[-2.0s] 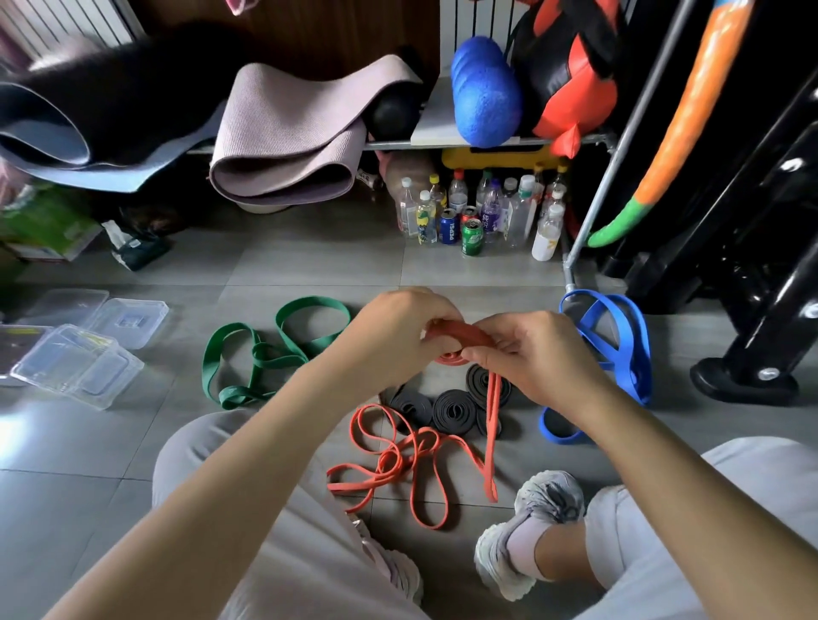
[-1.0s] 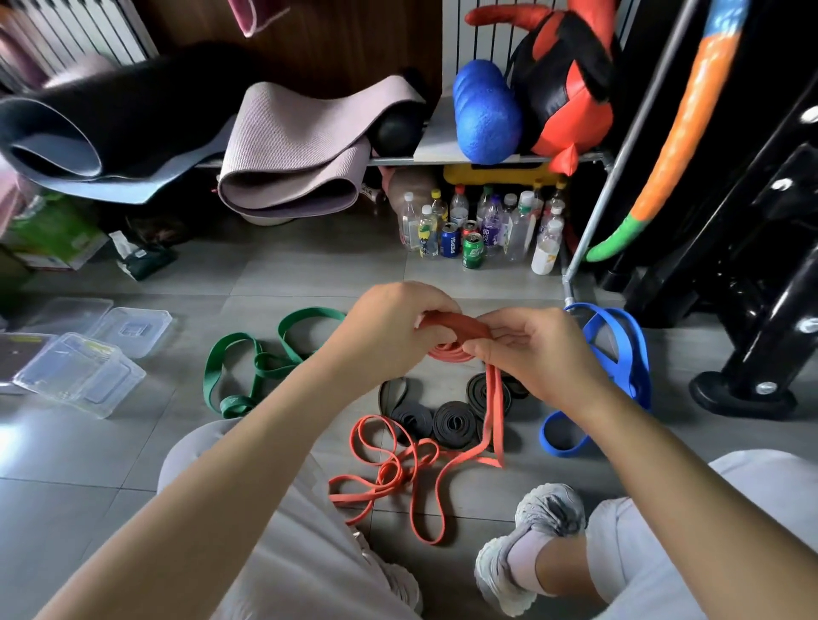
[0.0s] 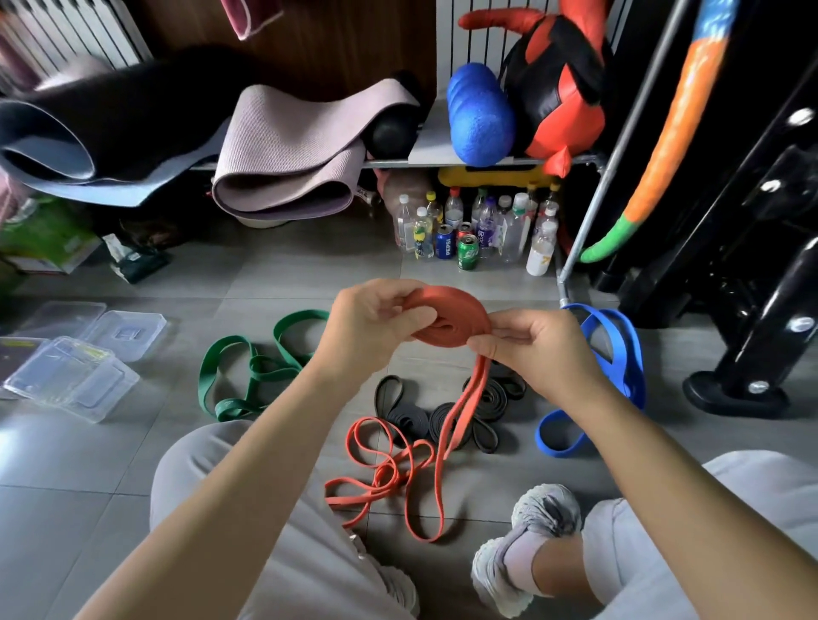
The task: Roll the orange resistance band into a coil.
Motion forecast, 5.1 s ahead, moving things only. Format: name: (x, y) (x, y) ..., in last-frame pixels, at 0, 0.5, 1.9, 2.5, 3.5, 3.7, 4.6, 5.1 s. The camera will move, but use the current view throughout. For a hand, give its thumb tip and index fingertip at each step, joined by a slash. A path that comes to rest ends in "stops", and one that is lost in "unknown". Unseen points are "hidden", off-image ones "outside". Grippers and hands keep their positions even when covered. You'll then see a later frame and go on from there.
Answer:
orange resistance band: (447, 317) (449, 345) (449, 341) (447, 323) (444, 338) (450, 350) (446, 345) (449, 340)
left hand: (429, 315)/(436, 291) (449, 338)/(459, 298) (453, 326)/(463, 317) (431, 306)/(435, 299) (437, 328)/(438, 290) (441, 341)/(451, 322) (454, 317)/(463, 298) (437, 324)/(439, 315)
right hand: (465, 343)/(468, 325) (458, 352)/(451, 340) (459, 346)/(455, 333) (466, 333)/(467, 316) (466, 348)/(463, 336) (456, 352)/(451, 337) (451, 343)/(451, 322) (458, 341)/(455, 313)

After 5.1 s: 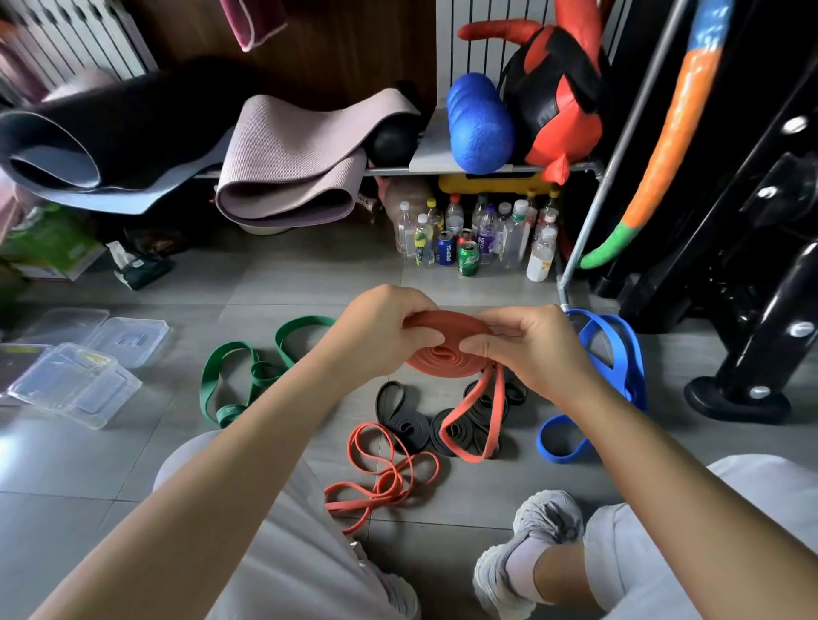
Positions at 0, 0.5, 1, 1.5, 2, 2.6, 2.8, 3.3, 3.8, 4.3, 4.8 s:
orange resistance band: (449, 345) (452, 319) (466, 369) (401, 291) (365, 309) (432, 344) (432, 341) (439, 358) (441, 379) (427, 363) (429, 355)
left hand: (437, 329)/(439, 321) (422, 324)/(429, 313) (459, 345)/(473, 306) (391, 275)/(388, 238) (353, 295)/(350, 260) (419, 325)/(421, 289) (420, 326)/(416, 298) (416, 323)/(423, 317) (427, 346)/(432, 339) (397, 344)/(405, 333) (412, 340)/(410, 328)
right hand: (458, 347)/(455, 318) (485, 334)/(490, 313) (457, 352)/(454, 332) (482, 443)/(479, 426) (505, 406)/(513, 409) (445, 359)/(444, 329) (462, 360)/(461, 339) (462, 363)/(462, 346) (456, 377)/(453, 357) (467, 368)/(468, 344) (462, 366)/(463, 344)

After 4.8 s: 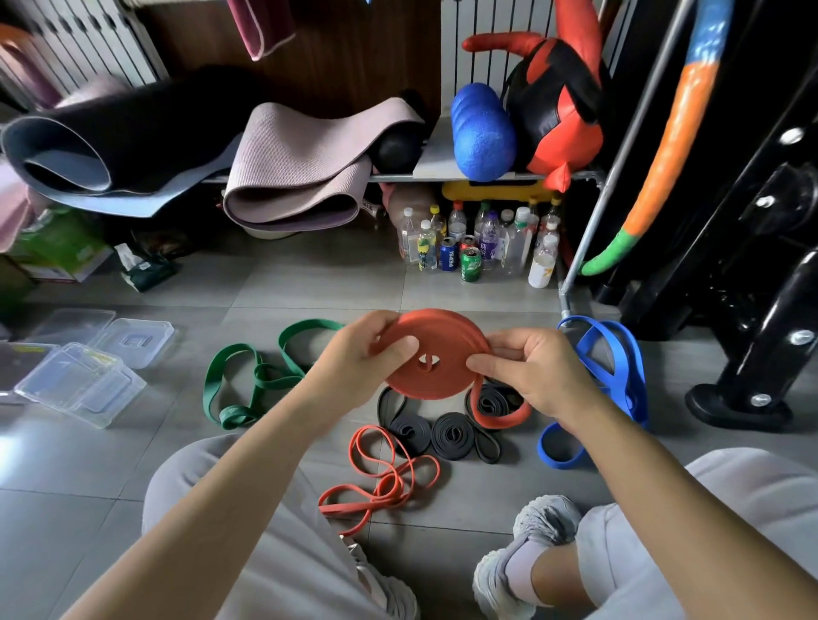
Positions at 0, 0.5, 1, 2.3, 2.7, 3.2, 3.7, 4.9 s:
orange resistance band: (432, 354) (445, 380) (439, 348) (429, 303) (425, 362) (439, 381) (427, 379) (415, 393)
left hand: (415, 339)/(413, 328) (442, 370)/(445, 346) (414, 336)/(419, 322) (420, 292)/(417, 290) (412, 352)/(408, 349) (391, 408)/(380, 409) (416, 418)/(411, 403) (379, 440)/(379, 436)
right hand: (464, 365)/(466, 344) (451, 374)/(443, 359) (485, 339)/(496, 327) (427, 297)/(444, 278) (424, 354)/(435, 344) (437, 375)/(455, 376) (427, 373)/(441, 369) (414, 424)/(413, 411)

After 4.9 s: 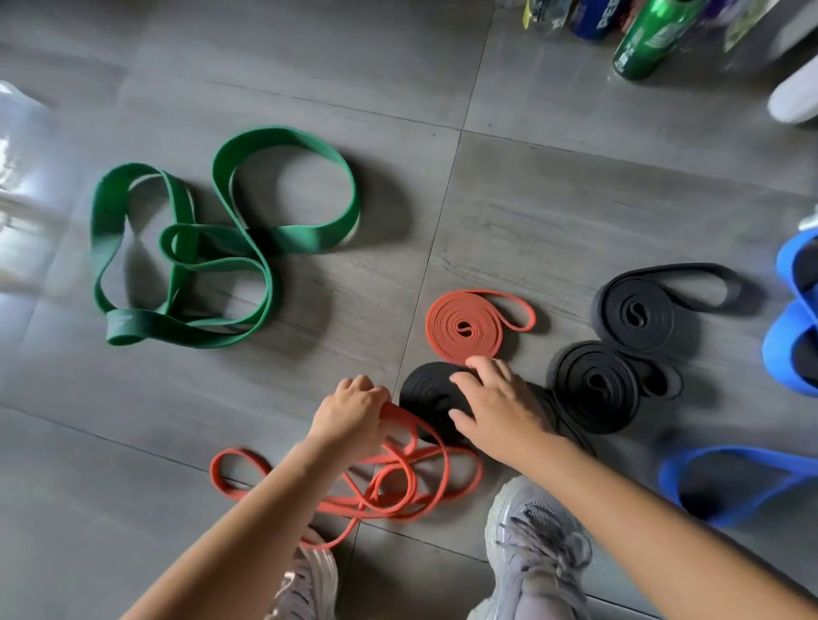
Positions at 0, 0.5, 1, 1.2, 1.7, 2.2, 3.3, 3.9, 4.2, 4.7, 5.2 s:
orange resistance band: (387, 473) (358, 570) hidden hidden hidden hidden hidden hidden hidden hidden hidden
left hand: (388, 415)/(389, 397) (334, 541)/(342, 520) unknown
right hand: (455, 409)/(456, 374) (551, 511)/(541, 466) unknown

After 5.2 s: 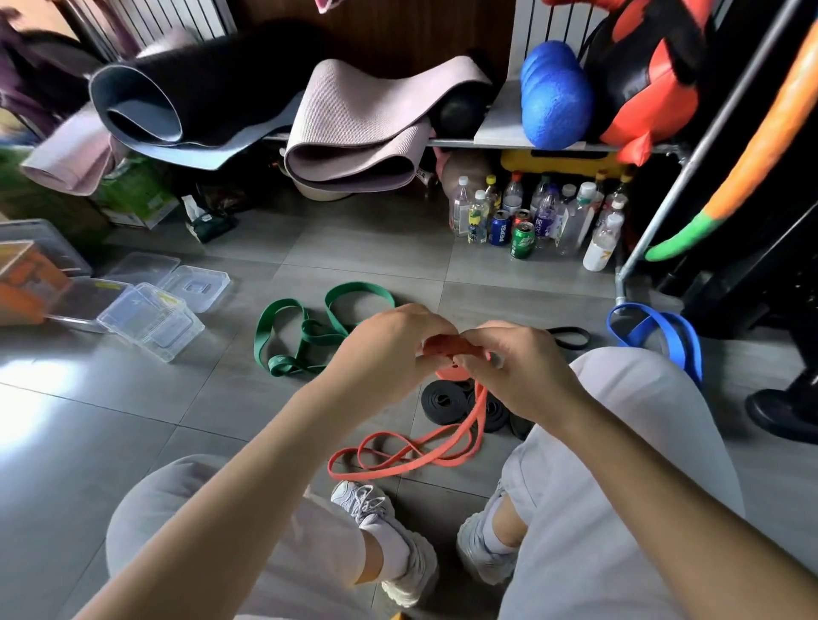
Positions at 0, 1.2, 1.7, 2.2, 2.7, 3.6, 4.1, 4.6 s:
orange resistance band: (455, 349) (456, 317) (454, 324) (462, 278) (469, 310) (466, 304) (471, 258) (446, 209)
left hand: (456, 349)/(463, 323) (443, 305)/(454, 297) (462, 328)/(466, 304) (451, 277)/(466, 268) (465, 299)/(482, 280) (448, 301)/(459, 284) (470, 257)/(477, 246) (441, 206)/(440, 198)
right hand: (456, 353)/(444, 348) (461, 336)/(460, 320) (462, 337)/(453, 323) (464, 312)/(464, 289) (468, 324)/(463, 309) (479, 307)/(471, 280) (483, 264)/(477, 246) (462, 226)/(463, 204)

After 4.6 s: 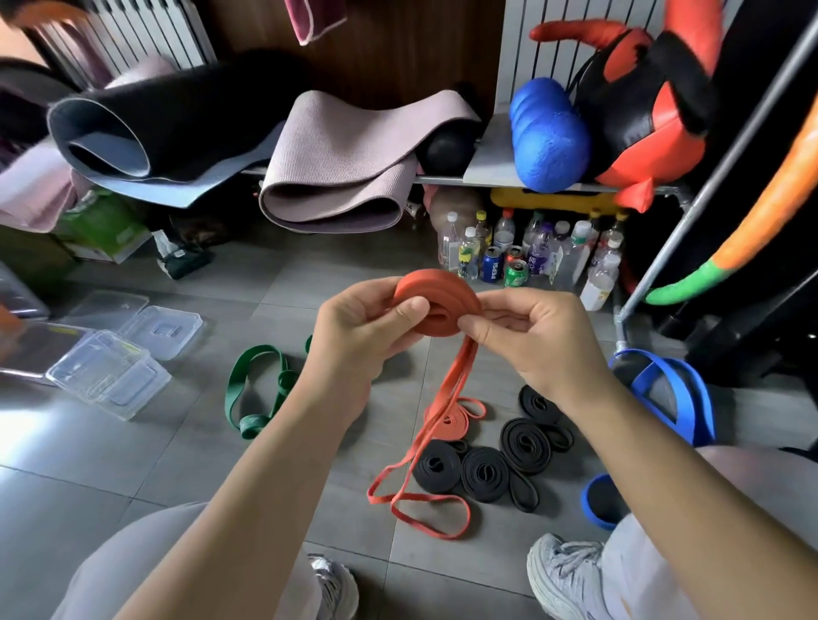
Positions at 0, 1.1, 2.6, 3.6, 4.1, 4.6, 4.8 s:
orange resistance band: (437, 303) (448, 324) (439, 352) (430, 348) (436, 368) (435, 361) (429, 334)
left hand: (430, 304)/(429, 285) (431, 329)/(446, 313) (424, 345)/(435, 329) (414, 346)/(418, 321) (428, 354)/(437, 343) (422, 357)/(433, 342) (416, 339)/(408, 314)
right hand: (458, 322)/(459, 301) (461, 346)/(462, 326) (452, 367)/(448, 336) (452, 365)/(448, 338) (453, 376)/(450, 350) (458, 369)/(452, 344) (457, 361)/(459, 337)

